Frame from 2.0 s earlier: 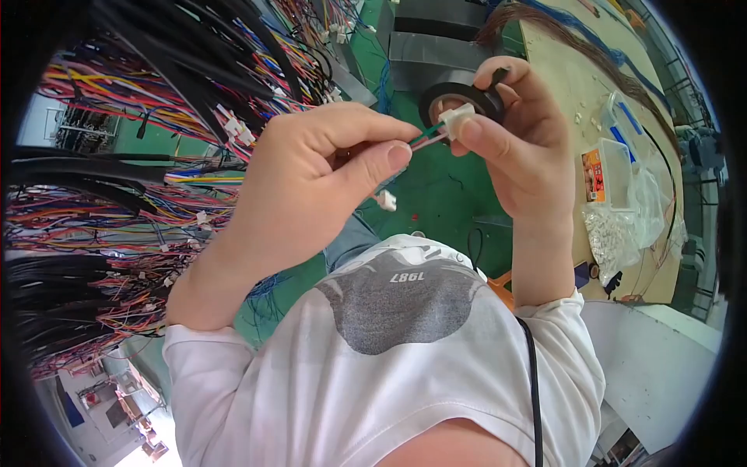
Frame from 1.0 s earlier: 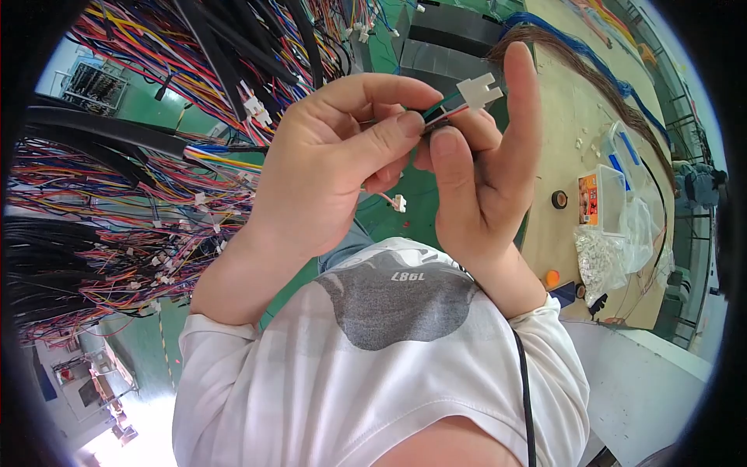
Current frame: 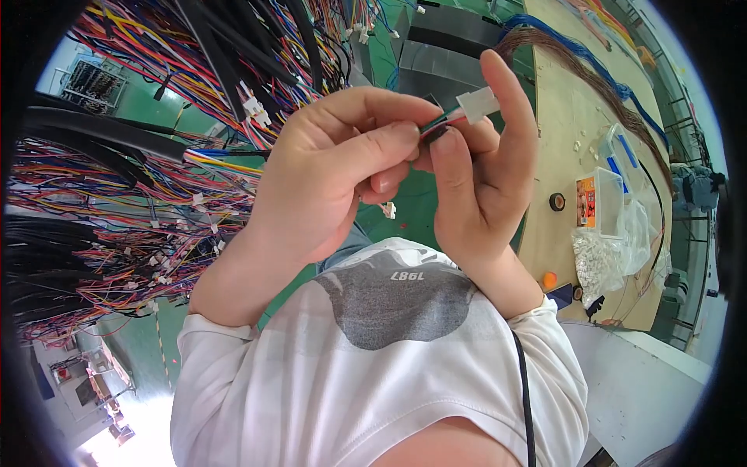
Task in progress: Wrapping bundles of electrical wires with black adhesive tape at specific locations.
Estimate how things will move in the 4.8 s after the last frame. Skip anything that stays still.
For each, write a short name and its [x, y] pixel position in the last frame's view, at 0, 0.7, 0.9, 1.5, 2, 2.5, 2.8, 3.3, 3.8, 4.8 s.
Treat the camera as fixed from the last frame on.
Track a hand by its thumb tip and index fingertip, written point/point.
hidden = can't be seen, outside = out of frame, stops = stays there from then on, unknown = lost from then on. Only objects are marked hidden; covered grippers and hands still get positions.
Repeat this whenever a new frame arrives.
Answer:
black tape roll: [434, 135] [439, 173] [423, 170] [415, 174] [423, 198] [393, 135] [388, 114] [421, 190] [410, 133] [420, 166]
black-sleeved wire harness with white connectors: [432, 124] [415, 144] [404, 148] [416, 150] [413, 164] [391, 165] [389, 166] [382, 168] [384, 169] [382, 178]
left hand: [411, 135]/[428, 108] [430, 165]/[414, 142] [418, 154]/[407, 138] [405, 133]/[403, 137] [384, 165]/[392, 160] [413, 180]/[397, 123] [371, 116]/[408, 135] [410, 188]/[399, 153] [428, 183]/[398, 113] [429, 190]/[414, 135]
right hand: [443, 137]/[489, 65] [448, 149]/[450, 105] [440, 151]/[437, 117] [433, 161]/[431, 134] [432, 172]/[428, 143] [422, 160]/[416, 143] [430, 154]/[428, 137] [422, 148]/[418, 129] [422, 147]/[417, 105] [430, 159]/[430, 130]

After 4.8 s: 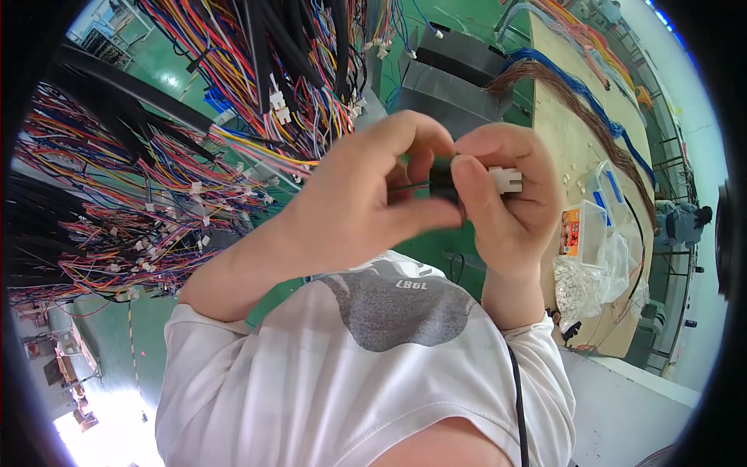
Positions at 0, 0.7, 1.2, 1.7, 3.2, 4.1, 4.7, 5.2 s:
black tape roll: [444, 181] [425, 245] [395, 102] [440, 119] [427, 118] [422, 177] [398, 144] [484, 206]
black-sleeved wire harness with white connectors: [411, 187] [444, 186] [476, 166] [459, 167] [470, 159] [467, 135] [408, 107] outside
left hand: [450, 204]/[442, 153] [441, 225]/[454, 138] [467, 159]/[444, 90] [472, 178]/[453, 76] [447, 176]/[443, 69] [439, 162]/[437, 150] [402, 119]/[395, 112] [384, 34]/[392, 27]
right hand: [461, 175]/[465, 150] [509, 159]/[501, 124] [544, 156]/[535, 125] [536, 152]/[530, 108] [577, 155]/[563, 108] [572, 130]/[557, 67] [383, 163]/[399, 124] [469, 189]/[470, 197]

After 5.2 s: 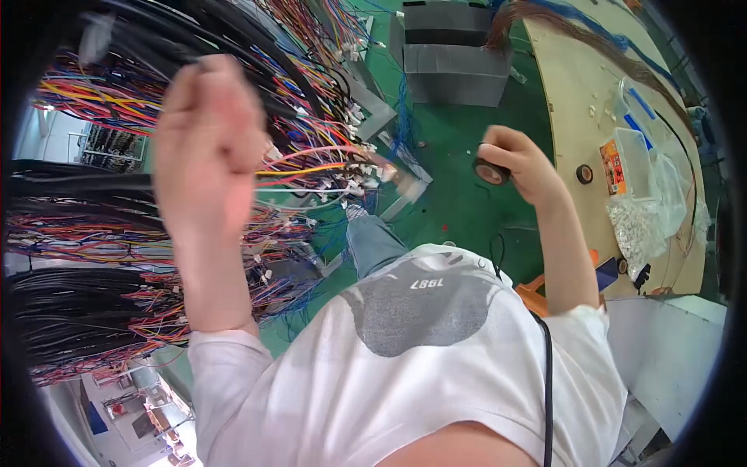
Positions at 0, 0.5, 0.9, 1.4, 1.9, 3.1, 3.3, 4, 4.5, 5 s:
black tape roll: [491, 170] [361, 185] [374, 205] [386, 199] [412, 185] [365, 155] [365, 155] [363, 185] [384, 184] [373, 158]
black-sleeved wire harness with white connectors: [201, 68] [343, 48] [336, 173] [416, 191] [387, 161] [360, 148] [359, 147] [354, 142] [366, 145] [357, 168]
left hand: [243, 91]/[257, 74] [350, 62]/[352, 52] [330, 70]/[332, 54] [393, 195]/[401, 185] [384, 175]/[388, 163] [346, 162]/[361, 134] [344, 162]/[359, 134] [340, 146]/[348, 137] [358, 164]/[364, 162] [387, 172]/[373, 138]
right hand: [469, 158]/[474, 166] [345, 196]/[356, 191] [369, 198]/[376, 201] [442, 193]/[460, 187] [425, 135]/[415, 177] [381, 162]/[369, 86] [382, 162]/[366, 87] [376, 141]/[361, 100] [385, 147]/[362, 127] [386, 147]/[360, 134]

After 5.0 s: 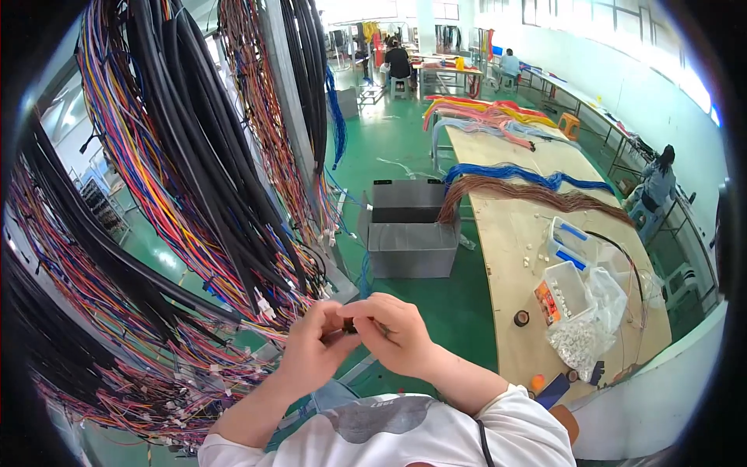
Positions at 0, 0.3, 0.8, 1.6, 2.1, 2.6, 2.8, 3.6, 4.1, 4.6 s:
black tape roll: [349, 326] [335, 307] [374, 350] [320, 315] [337, 305] [351, 324] [331, 295] [341, 293] [359, 336] [289, 316]
black-sleeved wire harness with white connectors: [340, 332] [350, 328] [361, 334] [358, 333] [347, 333] [338, 341] [347, 321] [364, 317] [378, 321] [359, 321]
left hand: [357, 336]/[350, 313] [352, 336]/[350, 289] [370, 346]/[358, 330] [342, 347]/[342, 295] [356, 344]/[335, 272] [362, 364]/[345, 308] [361, 317]/[325, 260] [363, 319]/[336, 271] [374, 409]/[378, 335] [332, 353]/[307, 280]
right hand: [360, 320]/[346, 311] [361, 324]/[347, 312] [376, 318]/[365, 310] [377, 320]/[370, 311] [363, 320]/[352, 318] [370, 320]/[356, 314] [374, 306]/[364, 297] [395, 291]/[381, 282] [450, 277]/[443, 263] [444, 266]/[432, 250]

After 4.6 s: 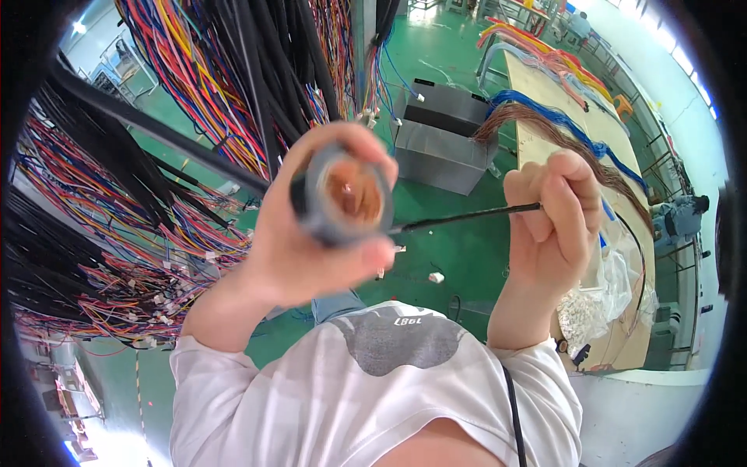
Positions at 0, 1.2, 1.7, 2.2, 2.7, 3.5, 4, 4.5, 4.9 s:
black tape roll: [343, 196] [402, 242] [377, 175] [391, 217] [469, 226] [356, 232] [469, 199] [424, 218] [424, 220]
black-sleeved wire harness with white connectors: [432, 222] [428, 207] [365, 138] [377, 174] [356, 84] [339, 173] [420, 210] [410, 205] [415, 210]
left hand: [400, 262]/[378, 149] [397, 219]/[399, 216] [374, 155]/[373, 155] [378, 191]/[367, 187] [384, 130]/[378, 132] [373, 142]/[377, 126] [406, 218]/[412, 210] [402, 211]/[417, 194] [407, 214]/[420, 196]
right hand: [557, 187]/[552, 162] [527, 154]/[509, 121] [433, 171]/[444, 143] [374, 218]/[373, 193] [454, 211]/[444, 221] [359, 216]/[357, 219] [448, 205]/[452, 189] [415, 229]/[431, 173] [419, 224]/[441, 167]

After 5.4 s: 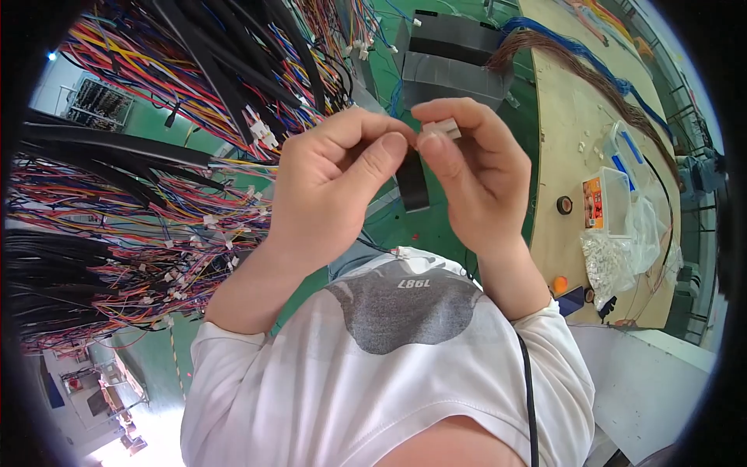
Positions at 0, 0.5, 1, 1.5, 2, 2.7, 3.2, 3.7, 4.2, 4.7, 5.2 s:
black tape roll: [412, 182] [439, 196] [388, 134] [399, 159] [390, 174] [401, 185] [299, 160] [386, 117] [424, 175] [307, 112] [386, 80]
black-sleeved wire harness with white connectors: [414, 140] [299, 169] [298, 185] [279, 182] [365, 175] [381, 194] [405, 163] [414, 169] [464, 148] [444, 131] [446, 122]
left hand: [400, 140]/[407, 137] [428, 175]/[422, 166] [408, 178]/[384, 102] [395, 234]/[392, 185] [402, 201]/[394, 131] [399, 258]/[390, 172] [371, 243]/[353, 99] [429, 180]/[384, 42] [430, 257]/[429, 149] [404, 188]/[364, 45] [431, 134]/[381, 36]
right hand: [424, 144]/[424, 108] [438, 143]/[436, 136] [414, 159]/[418, 148] [419, 159]/[422, 147] [400, 171]/[396, 148] [427, 153]/[414, 129] [478, 127]/[474, 95] [485, 134]/[471, 103] [565, 86]/[541, 21] [596, 71]/[569, 10] [572, 93]/[554, 34]

